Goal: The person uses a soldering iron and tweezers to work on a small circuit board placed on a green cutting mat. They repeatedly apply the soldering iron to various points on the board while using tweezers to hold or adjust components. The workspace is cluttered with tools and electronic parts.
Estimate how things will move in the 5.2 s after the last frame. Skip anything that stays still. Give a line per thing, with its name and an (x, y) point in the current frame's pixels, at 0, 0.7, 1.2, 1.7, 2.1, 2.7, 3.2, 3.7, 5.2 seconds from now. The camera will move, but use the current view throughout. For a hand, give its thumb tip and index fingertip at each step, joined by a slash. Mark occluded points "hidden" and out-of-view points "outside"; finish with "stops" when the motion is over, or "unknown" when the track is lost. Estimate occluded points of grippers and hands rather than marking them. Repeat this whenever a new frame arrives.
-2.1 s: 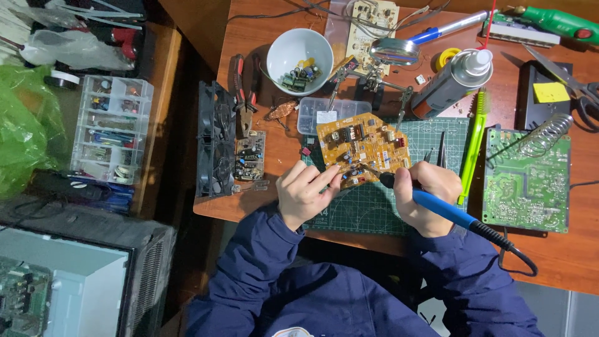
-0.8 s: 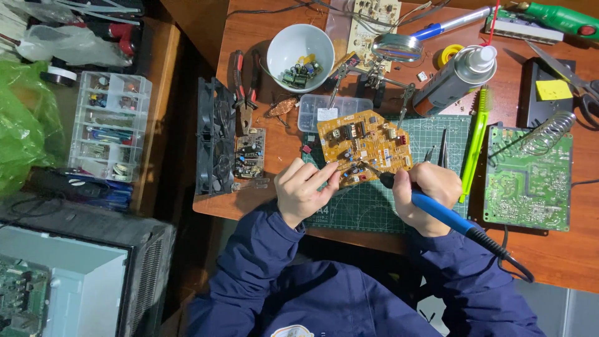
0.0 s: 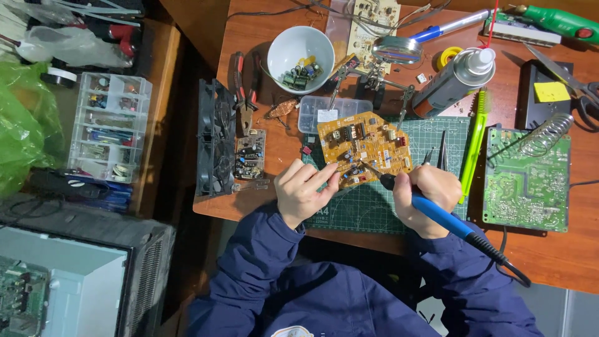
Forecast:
blue soldering iron: (431, 210) (429, 211) (429, 210) (431, 209) (430, 209) (430, 211) (431, 211) (429, 212) (433, 191)
right hand: (406, 169)/(411, 197) (404, 172)/(408, 198) (405, 171)/(410, 197) (405, 169)/(410, 195) (405, 170)/(410, 196) (406, 171)/(408, 195) (407, 170)/(412, 196) (402, 173)/(406, 197) (407, 155)/(413, 186)

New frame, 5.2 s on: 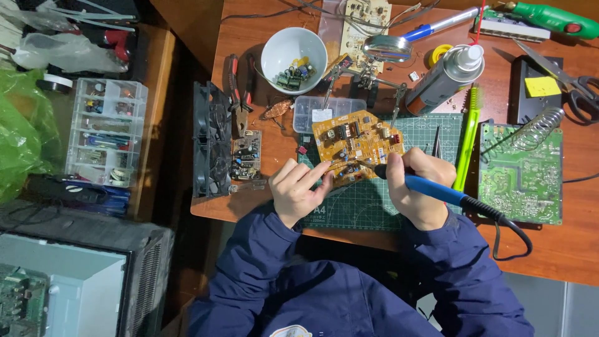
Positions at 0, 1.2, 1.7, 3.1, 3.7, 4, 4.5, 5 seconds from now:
blue soldering iron: (427, 187) (426, 187) (426, 190) (430, 192) (429, 194) (430, 195) (432, 196) (447, 211)
right hand: (400, 152)/(407, 183) (397, 152)/(404, 181) (398, 153)/(404, 183) (404, 154)/(409, 184) (402, 156)/(405, 184) (404, 157)/(407, 185) (406, 159)/(409, 188) (419, 172)/(417, 194)

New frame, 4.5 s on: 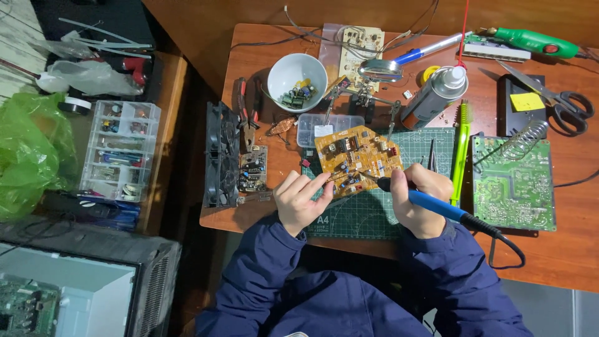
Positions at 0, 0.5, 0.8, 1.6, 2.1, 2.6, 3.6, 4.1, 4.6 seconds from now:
blue soldering iron: (429, 203) (444, 217) (451, 215) (473, 241) (467, 234) (482, 234) (480, 231) (469, 220) (466, 222)
black tweezers: (330, 178) (328, 178) (328, 177) (345, 202) (355, 205) (353, 204) (358, 204) (333, 188) (350, 202)
left hand: (331, 180)/(328, 175) (330, 179)/(326, 175) (328, 179)/(326, 174) (348, 207)/(348, 200) (355, 208)/(359, 204) (354, 208)/(354, 203) (355, 209)/(356, 206) (333, 190)/(333, 183) (349, 207)/(349, 200)
right hand: (403, 169)/(407, 196) (415, 181)/(415, 202) (423, 178)/(417, 195) (450, 204)/(443, 212) (439, 199)/(432, 212) (460, 200)/(458, 218) (454, 198)/(444, 203) (446, 188)/(440, 195) (441, 192)/(432, 196)

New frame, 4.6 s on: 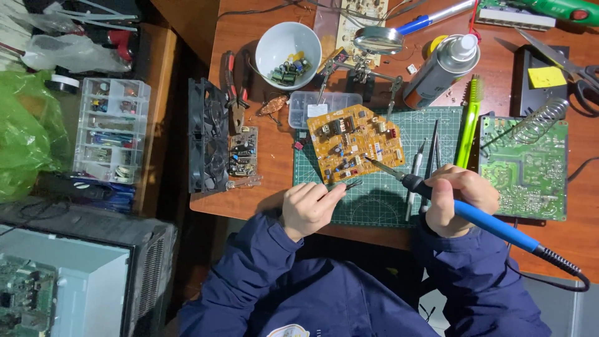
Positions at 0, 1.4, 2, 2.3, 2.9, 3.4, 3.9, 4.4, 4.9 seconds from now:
blue soldering iron: (466, 212) (465, 214) (461, 211) (461, 211) (460, 211) (462, 212) (462, 213) (464, 213) (449, 203)
black tweezers: (344, 187) (327, 167) stops
left hand: (343, 193)/(344, 186) (322, 172)/(323, 163) (324, 171)/(326, 163) (326, 173)/(327, 165) (326, 173)/(329, 165) stops
right hand: (440, 180)/(431, 183) (438, 181)/(432, 186) (434, 181)/(430, 188) (434, 181)/(430, 189) (434, 179)/(432, 190) (434, 180)/(432, 189) (435, 182)/(430, 187) (438, 181)/(430, 187) (420, 167)/(415, 187)

